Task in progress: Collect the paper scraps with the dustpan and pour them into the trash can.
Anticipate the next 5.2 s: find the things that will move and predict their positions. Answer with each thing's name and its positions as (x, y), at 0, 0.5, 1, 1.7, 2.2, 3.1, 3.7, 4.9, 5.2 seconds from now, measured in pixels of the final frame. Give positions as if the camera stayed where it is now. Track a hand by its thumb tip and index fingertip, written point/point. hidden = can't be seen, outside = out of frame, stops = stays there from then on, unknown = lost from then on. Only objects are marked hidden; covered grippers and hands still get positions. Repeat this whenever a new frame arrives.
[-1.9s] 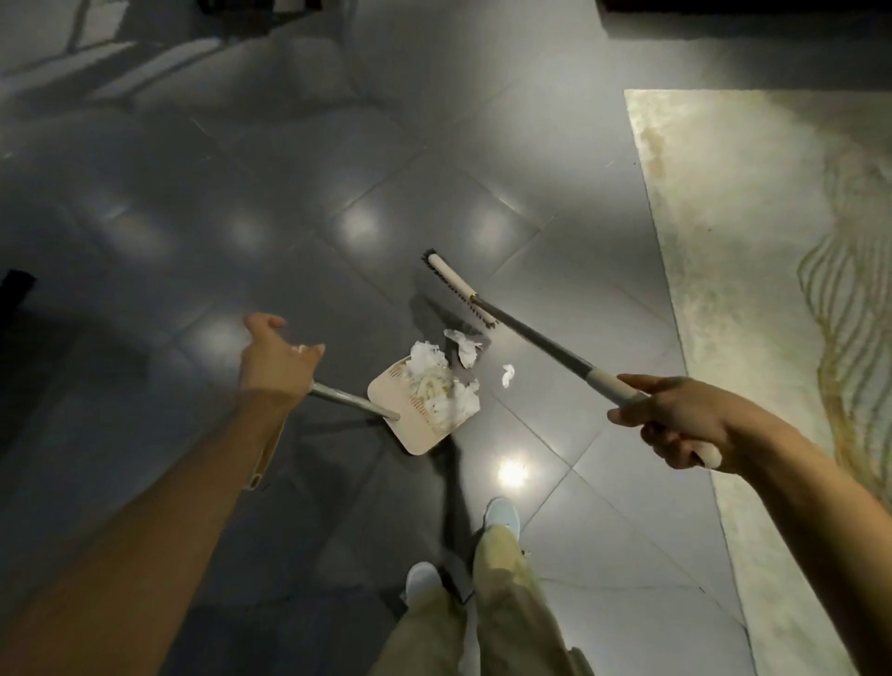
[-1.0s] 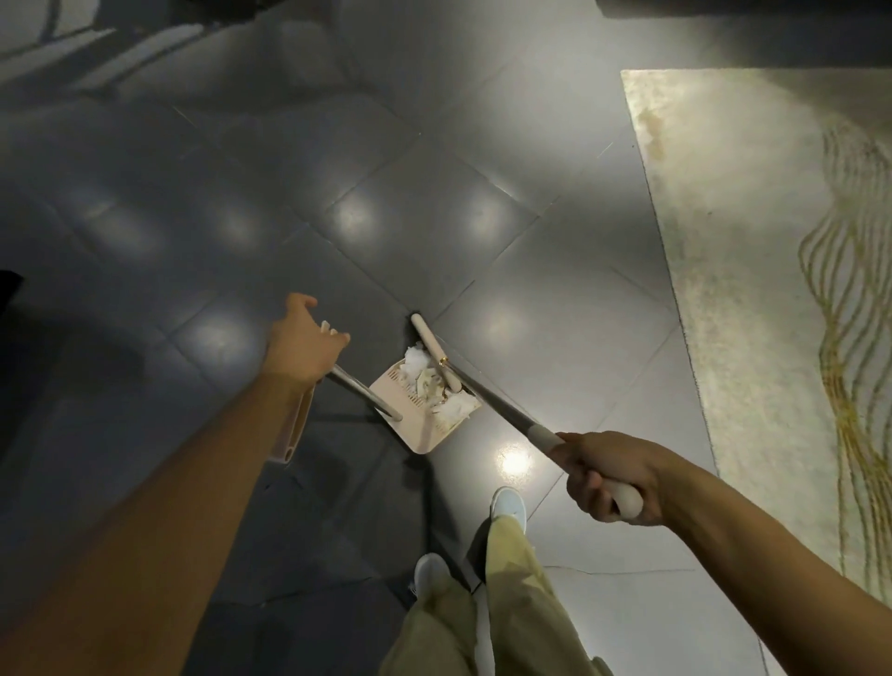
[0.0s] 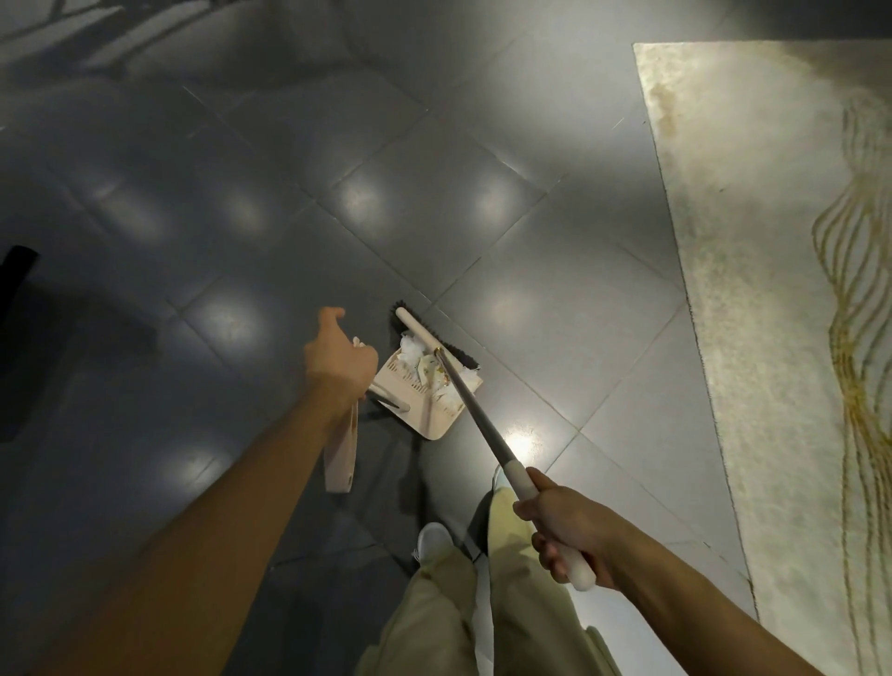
broom with metal handle: (478, 415) (509, 412) (455, 331) (442, 353) (470, 391) (389, 440) (399, 466) hidden hidden
beige long-handled dustpan: (410, 399) (394, 415) (349, 401) (336, 435) (348, 442) (346, 449) (292, 486) outside hidden
pile of crumpled paper scraps: (428, 368) (420, 380) (373, 358) (358, 399) (370, 404) (366, 418) (303, 436) outside hidden
crumpled white tissue: (470, 294) (470, 294) (470, 294) (380, 334) hidden hidden hidden hidden hidden
left hand: (353, 348)/(336, 308) (322, 373)/(299, 346) (263, 377)/(229, 351) (244, 390)/(209, 373) (235, 385)/(202, 361) (243, 384)/(211, 356) (165, 505)/(114, 496) unknown
right hand: (517, 506)/(522, 470) (592, 501)/(571, 463) (507, 403)/(495, 376) (489, 418)/(482, 405) (575, 431)/(552, 414) (436, 506)/(429, 506) (478, 534)/(447, 486) unknown

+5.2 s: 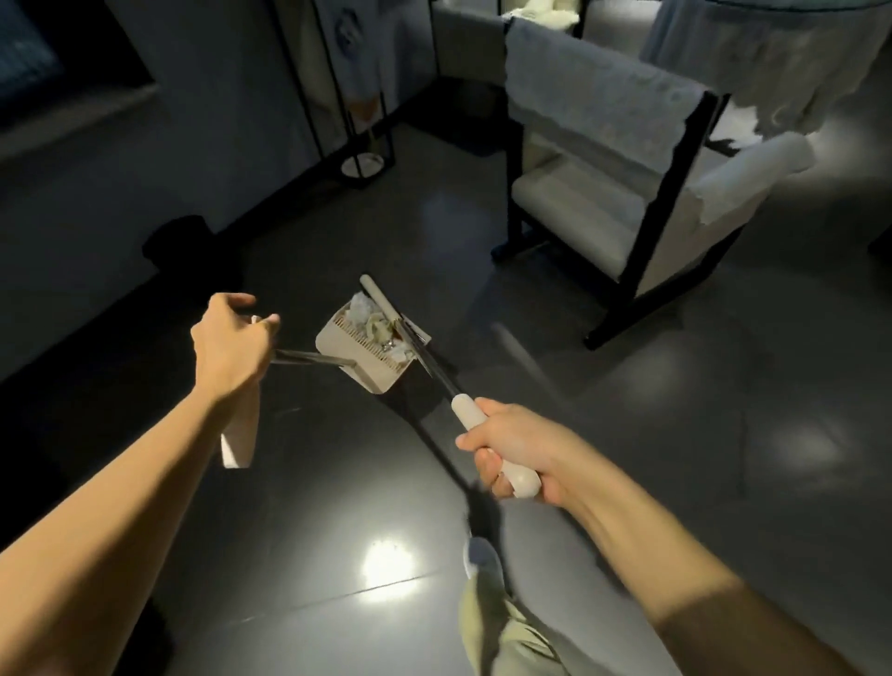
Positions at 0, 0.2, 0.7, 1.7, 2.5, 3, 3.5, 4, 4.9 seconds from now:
broom with metal handle: (436, 369) (332, 273) (92, 200) (11, 154) (25, 152) (42, 152) (23, 161) (14, 147) (52, 155)
beige long-handled dustpan: (357, 357) (268, 286) (33, 212) outside outside outside outside outside outside
pile of crumpled paper scraps: (378, 328) (281, 257) (41, 188) outside outside (3, 133) outside outside outside
left hand: (273, 311)/(250, 296) (163, 255)/(130, 247) outside outside outside outside outside outside outside
right hand: (459, 440)/(455, 419) (364, 325)/(358, 312) (128, 239)/(130, 226) (26, 184)/(49, 175) (37, 183)/(63, 173) (54, 189)/(79, 176) (34, 197)/(54, 184) (30, 183)/(52, 169) (63, 188)/(77, 184)

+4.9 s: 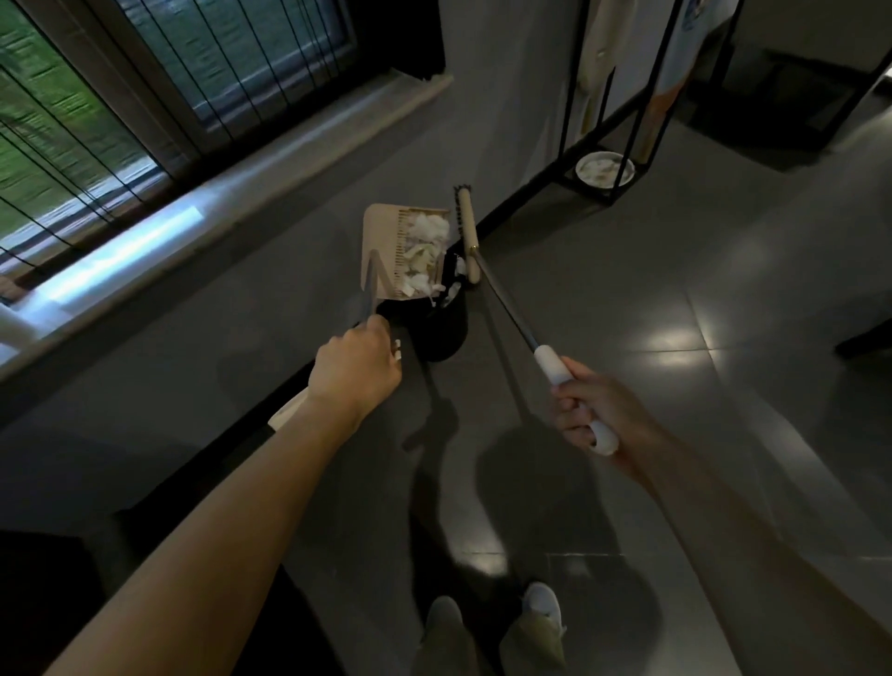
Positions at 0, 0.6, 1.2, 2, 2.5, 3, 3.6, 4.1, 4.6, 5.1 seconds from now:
broom with metal handle: (509, 307) (546, 325) (503, 278) (518, 324) (533, 299) (537, 312) (532, 312) (518, 319) stops
beige long-handled dustpan: (385, 255) (384, 270) (393, 249) (378, 267) (396, 265) (399, 269) (388, 253) (377, 246) (394, 246) (388, 242)
pile of crumpled paper scraps: (422, 256) (429, 261) (429, 255) (423, 259) (443, 265) (447, 266) (430, 262) (421, 256) (431, 262) (425, 274)
small crumpled paper scrap: hidden hidden hidden hidden hidden (476, 292) (475, 337) stops
left hand: (393, 344)/(381, 334) (389, 356)/(380, 344) (397, 343)/(386, 333) (386, 348)/(375, 337) (414, 387)/(406, 360) (436, 387)/(407, 373) (414, 356)/(398, 348) (401, 336)/(383, 331) (410, 341)/(392, 333) (403, 340)/(386, 330)
right hand: (549, 396)/(538, 363) (628, 418)/(601, 403) (520, 331)/(539, 320) (624, 388)/(594, 362) (655, 416)/(577, 336) (645, 426)/(585, 357) (600, 411)/(573, 365) (583, 417)/(558, 372) (616, 441)/(560, 373) (630, 442)/(566, 369)

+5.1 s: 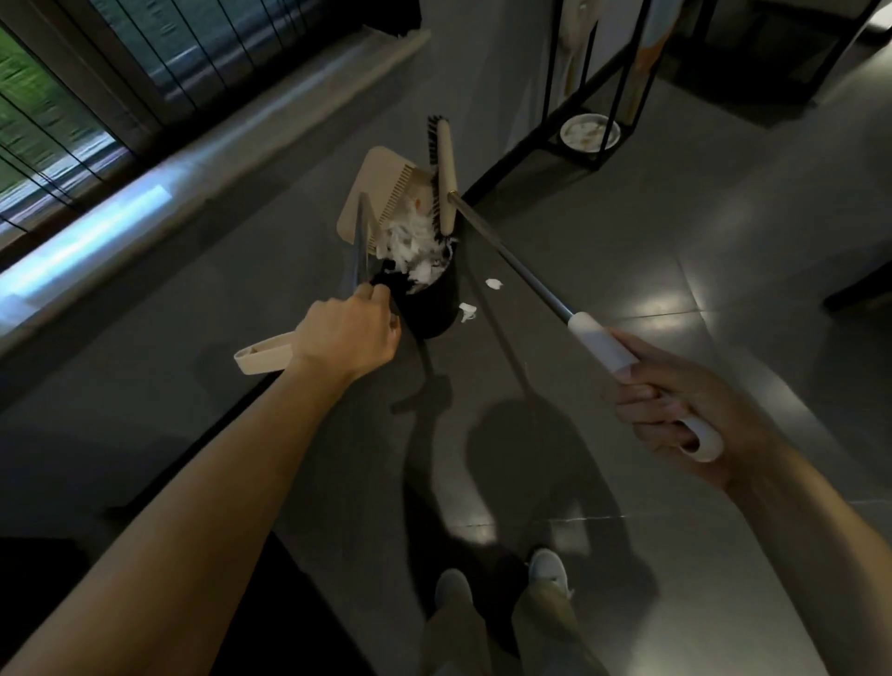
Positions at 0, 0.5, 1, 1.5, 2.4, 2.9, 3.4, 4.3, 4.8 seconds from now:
broom with metal handle: (530, 276) (545, 278) (521, 275) (544, 274) (546, 257) (539, 283) (533, 310) (524, 281) (524, 320)
beige long-handled dustpan: (375, 201) (384, 192) (374, 208) (372, 187) (402, 352) (465, 340) (423, 368) (439, 330) (430, 344)
pile of crumpled paper scraps: (413, 245) (423, 258) stops
left hand: (398, 308)/(379, 299) (397, 300)/(378, 289) (388, 319)/(370, 311) (376, 288)/(357, 280) (170, 347)/(177, 383) (280, 351)/(280, 378) (356, 337)/(361, 355) (346, 277)/(322, 268) (364, 293)/(350, 287)
right hand: (662, 391)/(577, 324) (669, 380)/(586, 318) (602, 368)/(577, 332) (685, 389)/(598, 323) (588, 327)/(573, 305) (568, 321)/(570, 317) (582, 349)/(568, 335) (530, 324)/(536, 328) (535, 350)/(559, 345)

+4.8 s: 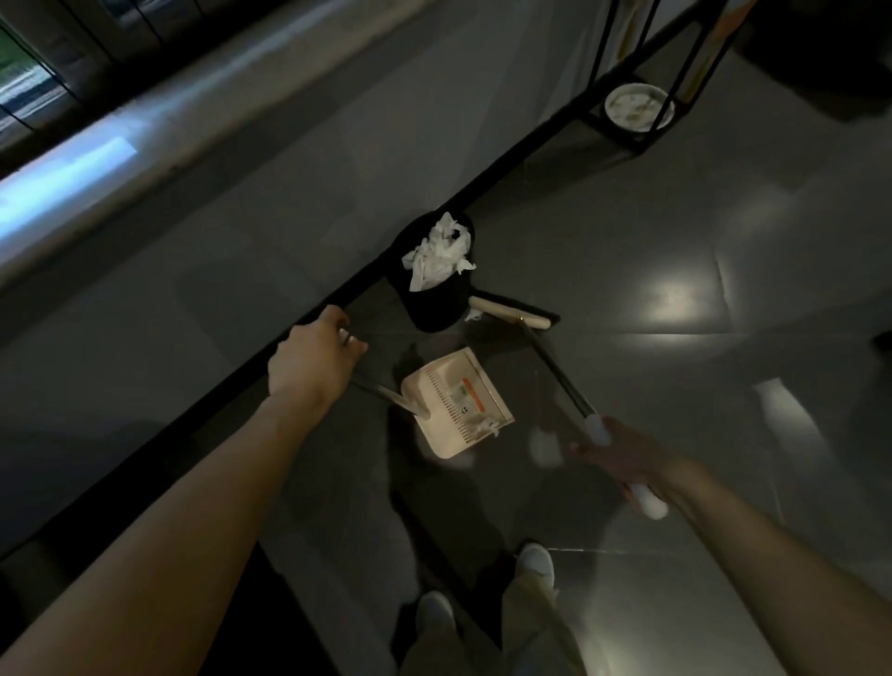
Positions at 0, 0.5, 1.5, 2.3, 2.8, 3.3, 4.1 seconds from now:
broom with metal handle: (560, 376) (553, 344) (538, 404) (557, 472) (613, 446) (679, 339) (579, 313)
beige long-handled dustpan: (440, 406) (417, 412) (395, 430) (398, 445) (404, 460) (482, 414) (350, 227)
small crumpled paper scrap: (474, 315) (467, 318) (435, 368) hidden hidden hidden hidden
tiny white paper scrap: (513, 305) (513, 305) (458, 364) hidden hidden hidden hidden
left hand: (362, 334)/(344, 321) (320, 328)/(300, 320) (290, 342)/(272, 345) (279, 350)/(255, 348) (254, 351)/(252, 364) (133, 174)/(115, 177) (238, 377)/(231, 329)
right hand: (572, 424)/(600, 410) (595, 375)/(589, 388) (583, 464)/(573, 449) (662, 563)/(630, 502) (665, 530)/(639, 486) (701, 438)/(679, 394) (601, 444)/(622, 373)

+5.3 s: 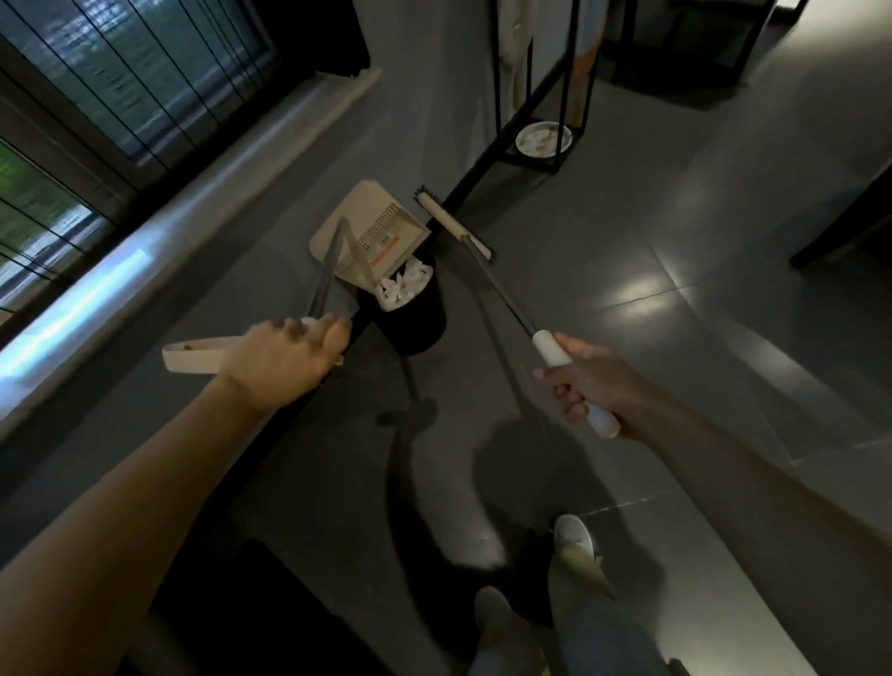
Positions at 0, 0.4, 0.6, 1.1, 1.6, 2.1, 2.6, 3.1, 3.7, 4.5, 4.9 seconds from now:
broom with metal handle: (505, 295) (500, 281) (524, 279) (874, 391) outside hidden hidden hidden hidden hidden hidden
beige long-handled dustpan: (361, 237) (335, 209) (363, 232) (724, 350) outside hidden hidden hidden hidden hidden hidden
left hand: (325, 357)/(348, 303) (270, 321)/(264, 283) (270, 242)/(239, 208) (651, 209)/(604, 178) outside unknown
right hand: (535, 376)/(550, 331) (531, 365)/(542, 320) (555, 375)/(568, 325) outside/(889, 454) unknown

